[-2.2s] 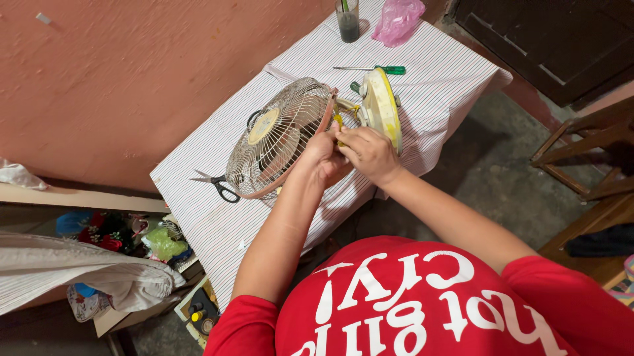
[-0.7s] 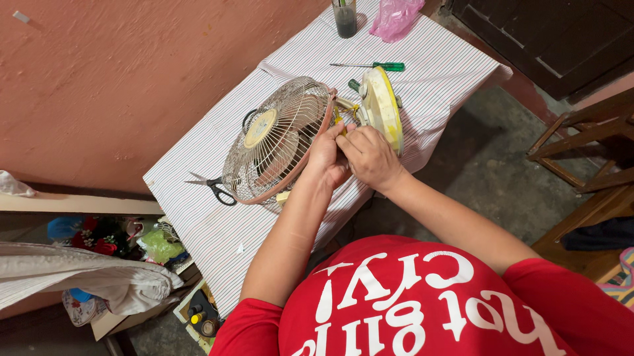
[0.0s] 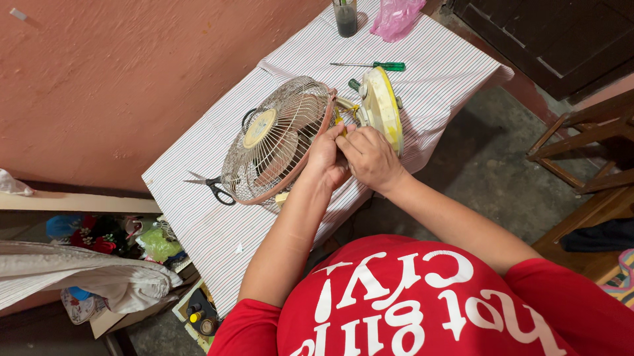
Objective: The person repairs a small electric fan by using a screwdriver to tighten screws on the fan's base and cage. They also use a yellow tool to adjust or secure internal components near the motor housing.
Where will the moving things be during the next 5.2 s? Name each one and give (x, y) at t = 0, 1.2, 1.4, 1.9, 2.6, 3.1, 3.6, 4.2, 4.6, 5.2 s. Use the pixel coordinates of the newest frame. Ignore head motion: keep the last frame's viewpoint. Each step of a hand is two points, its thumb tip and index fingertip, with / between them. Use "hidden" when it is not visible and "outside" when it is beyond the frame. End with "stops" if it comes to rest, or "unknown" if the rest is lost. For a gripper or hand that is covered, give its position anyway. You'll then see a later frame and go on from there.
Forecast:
yellow-handled screwdriver: (340, 122) (339, 123) (340, 123) (338, 122) (339, 126) (340, 127) (342, 123) (346, 128) (410, 93) (382, 27)
left hand: (339, 124)/(340, 116) (340, 125)/(343, 117) (337, 124)/(340, 115) (336, 124)/(341, 115) (332, 120)/(334, 109) (335, 125)/(348, 124) (338, 119)/(345, 114) (339, 118)/(351, 112) (362, 130)/(367, 128) (353, 133)/(340, 123)
right hand: (346, 148)/(338, 136) (346, 147)/(338, 137) (344, 148)/(337, 137) (344, 150)/(336, 140) (348, 142)/(343, 118) (340, 142)/(344, 132) (341, 147)/(342, 138) (343, 137)/(346, 122) (435, 93)/(432, 91) (371, 29)/(373, 32)

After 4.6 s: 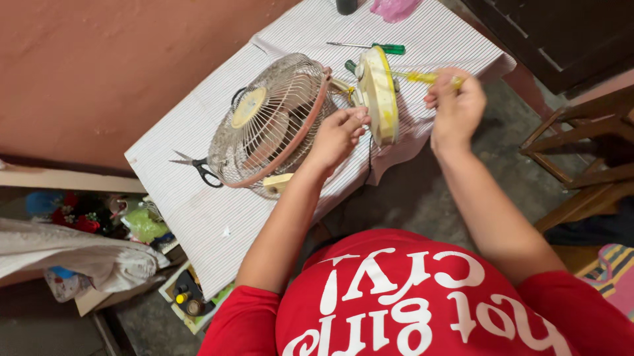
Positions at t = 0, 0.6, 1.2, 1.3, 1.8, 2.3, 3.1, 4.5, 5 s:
yellow-handled screwdriver: (416, 77) (389, 8) (336, 73) (332, 83) (325, 88) (327, 84) (329, 92) (330, 82) (330, 80)
left hand: (365, 115)/(369, 113) (356, 117)/(342, 106) (345, 104)/(334, 98) (342, 105)/(332, 99) (333, 116)/(320, 111) (331, 114)/(317, 110) (328, 100)/(314, 93) (324, 105)/(308, 98) (324, 103)/(309, 97)
right hand: (443, 78)/(439, 76) (378, 9)/(380, 13) (343, 89)/(332, 83) (338, 95)/(330, 89) (328, 89)/(322, 89) (326, 97)/(325, 87) (331, 92)/(322, 94) (322, 91)/(313, 82) (324, 94)/(309, 83)

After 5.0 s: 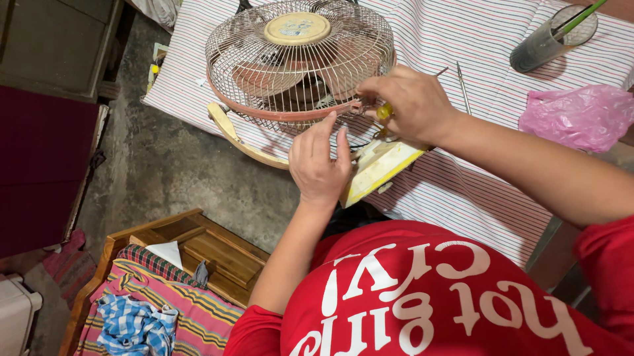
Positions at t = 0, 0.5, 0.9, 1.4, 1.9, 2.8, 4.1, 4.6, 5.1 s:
small table fan with wire cage: (310, 82) (304, 82) (302, 87) (304, 90) (312, 102) (310, 103) stops
yellow-handled screwdriver: (386, 110) (377, 103) (371, 109) (372, 114) (434, 75) hidden hidden hidden hidden
left hand: (342, 130)/(331, 112) (343, 130)/(332, 112) (343, 131)/(331, 114) (346, 130)/(335, 114) (356, 125)/(351, 117) (356, 126)/(347, 113) stops
right hand: (367, 112)/(362, 90) (360, 104)/(359, 86) (356, 108)/(357, 86) (354, 111)/(362, 99) (420, 92)/(424, 73) (368, 122)/(368, 102) (366, 123)/(363, 110) (365, 120)/(360, 105) (364, 124)/(355, 101)

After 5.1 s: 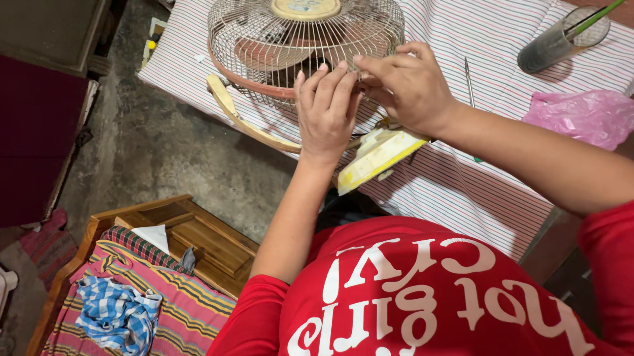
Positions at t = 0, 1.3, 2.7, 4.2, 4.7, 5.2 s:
right hand: (368, 93)/(363, 62) (369, 89)/(370, 76) (385, 95)/(385, 80) (372, 93)/(379, 91) (376, 92)/(379, 89) (407, 90)/(396, 80)

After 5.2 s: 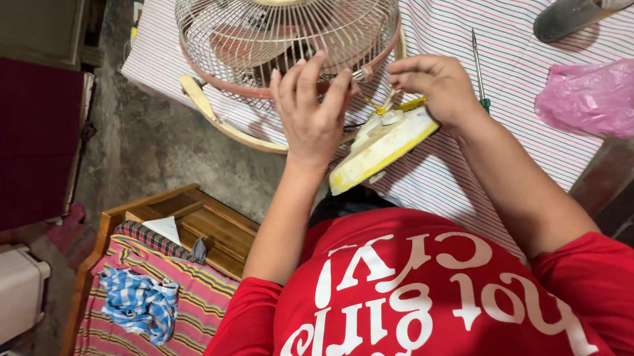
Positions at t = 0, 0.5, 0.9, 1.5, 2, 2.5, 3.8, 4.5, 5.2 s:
small table fan with wire cage: (299, 57) (308, 31) (293, 36) (293, 31) (286, 36) (286, 46) (287, 59) (282, 79) (300, 86)
dark green-handled screwdriver: hidden (467, 57) (467, 57) (467, 57) (467, 57) (467, 57) (467, 57) (467, 57) (435, 128)
left hand: (354, 87)/(343, 72) (293, 66)/(279, 58) (287, 67)/(272, 59) (288, 70)/(277, 58) (289, 69)/(278, 58) (299, 77)/(287, 65) (320, 93)/(315, 85) (330, 111)/(322, 96) (320, 121)/(293, 101)
right hand: (401, 79)/(389, 68) (382, 92)/(356, 69) (363, 87)/(318, 55) (367, 93)/(318, 52) (366, 95)/(319, 59) (353, 86)/(334, 58) (346, 84)/(351, 83) (428, 110)/(430, 91) (424, 127)/(448, 103)

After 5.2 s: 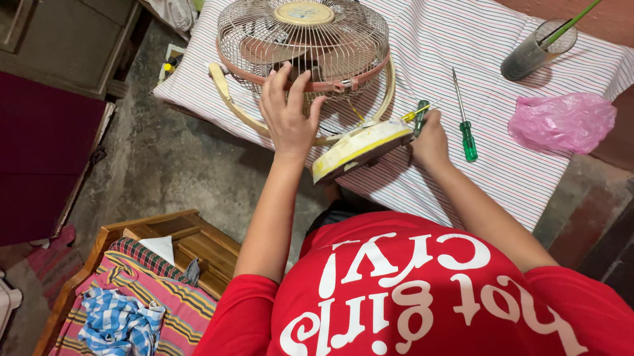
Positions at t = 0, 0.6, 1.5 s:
dark green-handled screwdriver: (417, 127) (452, 109) (413, 70)
left hand: (323, 99)/(305, 72) (325, 96)/(311, 84) (335, 85)/(330, 75)
right hand: (408, 136)/(427, 117) (459, 103)/(450, 106) (421, 67)/(419, 69)

